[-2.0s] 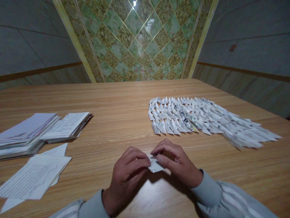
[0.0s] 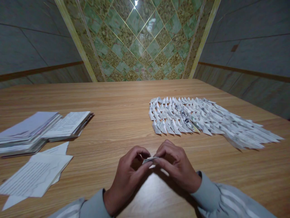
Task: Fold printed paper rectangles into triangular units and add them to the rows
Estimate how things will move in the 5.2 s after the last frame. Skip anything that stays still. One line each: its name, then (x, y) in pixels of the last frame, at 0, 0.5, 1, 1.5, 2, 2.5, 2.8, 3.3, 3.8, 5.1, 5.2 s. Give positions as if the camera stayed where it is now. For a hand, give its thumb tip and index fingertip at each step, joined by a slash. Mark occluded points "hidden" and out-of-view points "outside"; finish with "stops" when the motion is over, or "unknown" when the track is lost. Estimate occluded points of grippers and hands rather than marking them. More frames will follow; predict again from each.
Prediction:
folded printed paper piece: (150, 160) (154, 161) (156, 161) (155, 168) (154, 158) (152, 155) (156, 166) (152, 171) (155, 169) (150, 164) (151, 163)
left hand: (151, 161)/(149, 161) (151, 161)/(151, 162) (150, 156)/(149, 162) (153, 159)/(153, 166) (152, 157)/(153, 163) (148, 152)/(146, 156) (152, 158)/(152, 161) (153, 157)/(152, 164) (155, 161)/(153, 166) (144, 171)/(147, 171) (145, 169)/(148, 169)
right hand: (154, 158)/(156, 164) (158, 155)/(162, 160) (159, 152)/(164, 157) (156, 157)/(163, 163) (159, 149)/(164, 157) (157, 154)/(162, 160) (154, 156)/(159, 162) (151, 158)/(156, 163) (154, 154)/(159, 161) (156, 165)/(157, 168) (158, 163)/(158, 167)

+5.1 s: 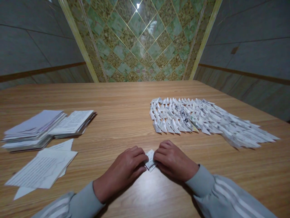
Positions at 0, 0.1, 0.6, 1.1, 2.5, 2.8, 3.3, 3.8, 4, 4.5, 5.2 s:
folded printed paper piece: (151, 160) (152, 160) (152, 158) (152, 156) (150, 157) (150, 156) (151, 156) (153, 157) (151, 154) (158, 150) (156, 156)
left hand: (145, 166)/(148, 166) (146, 165)/(148, 165) (145, 158)/(148, 161) (147, 155)/(145, 157) (146, 156)/(146, 158) (146, 161)/(147, 161) (141, 162)/(149, 159) (151, 153)/(156, 153) (147, 153)/(153, 152) (154, 151)/(153, 152) (152, 161)/(150, 163)
right hand: (156, 161)/(157, 164) (158, 159)/(158, 163) (156, 158)/(159, 159) (156, 152)/(159, 156) (152, 159)/(151, 158) (155, 163)/(149, 159) (161, 166)/(155, 160) (163, 158)/(158, 159) (161, 157)/(159, 148) (161, 152)/(163, 155) (159, 160)/(161, 162)

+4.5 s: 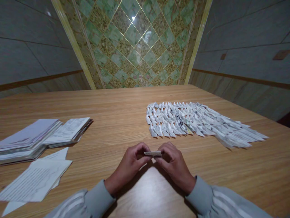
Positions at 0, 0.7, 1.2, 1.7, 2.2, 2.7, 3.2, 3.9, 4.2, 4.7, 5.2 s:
folded printed paper piece: (153, 154) (152, 161) (152, 160) (152, 160) (152, 160) (151, 158) (150, 157) (149, 155) (149, 160) (149, 160) (151, 151)
left hand: (150, 156)/(149, 157) (148, 167)/(147, 169) (148, 162)/(146, 166) (147, 162)/(144, 165) (151, 166)/(153, 162) (151, 159)/(149, 162) (150, 158)/(148, 160) (144, 154)/(145, 160) (148, 159)/(148, 165) (145, 155)/(146, 163) (151, 159)/(152, 157)
right hand: (157, 156)/(159, 159) (155, 164)/(157, 166) (155, 162)/(158, 165) (156, 160)/(159, 162) (156, 160)/(155, 160) (150, 159)/(153, 161) (150, 156)/(154, 161) (154, 151)/(157, 157) (151, 159)/(153, 161) (152, 159)/(153, 162) (155, 152)/(152, 144)

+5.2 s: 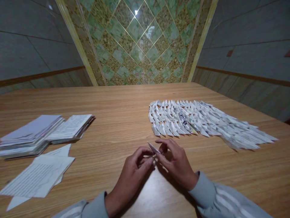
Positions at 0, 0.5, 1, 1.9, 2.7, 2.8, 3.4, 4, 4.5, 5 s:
folded printed paper piece: (154, 150) (151, 154) (153, 159) (149, 158) (150, 159) (150, 159) (153, 159) (153, 162) stops
left hand: (155, 159)/(156, 157) (153, 157)/(151, 157) (153, 158)/(150, 155) (151, 158)/(148, 151) (153, 161)/(153, 164) (153, 161)/(153, 165) (154, 162)/(153, 167) (154, 161)/(153, 168) (154, 160)/(153, 163) (155, 162)/(152, 169)
right hand: (158, 152)/(155, 144) (153, 160)/(146, 152) (155, 157)/(150, 150) (156, 156)/(152, 156) (152, 159)/(153, 160) (152, 158)/(153, 161) (154, 159)/(156, 161) (154, 158)/(157, 164) (156, 157)/(158, 161) (154, 158)/(157, 164)

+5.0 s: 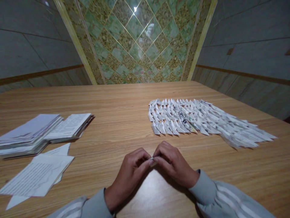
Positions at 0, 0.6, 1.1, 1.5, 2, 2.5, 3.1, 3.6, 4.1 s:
left hand: (154, 160)/(152, 168) (154, 159)/(153, 166) (153, 160)/(152, 165) (152, 159)/(152, 166) (153, 159)/(152, 164) (151, 157)/(150, 162) (153, 160)/(153, 163) (153, 158)/(152, 160) (151, 158)/(151, 164)

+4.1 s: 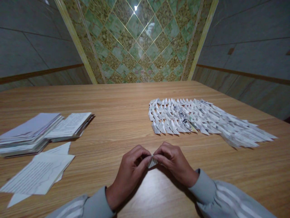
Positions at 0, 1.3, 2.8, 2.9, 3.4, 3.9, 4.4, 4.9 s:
folded printed paper piece: (152, 161) (150, 152) (148, 152) (150, 153) (150, 155) (152, 155) (153, 153) (151, 152)
left hand: (151, 157)/(151, 163) (140, 145)/(138, 149) (150, 156)/(143, 146) (149, 155)/(143, 147) (150, 156)/(146, 152) (151, 152)/(145, 150) (153, 153)/(152, 158) (147, 146)/(149, 153)
right hand: (152, 155)/(155, 161) (154, 158)/(156, 158) (156, 155)/(157, 155) (154, 156)/(155, 153) (153, 158)/(154, 158) (153, 157)/(157, 164) (155, 154)/(159, 161) (155, 152)/(157, 160)

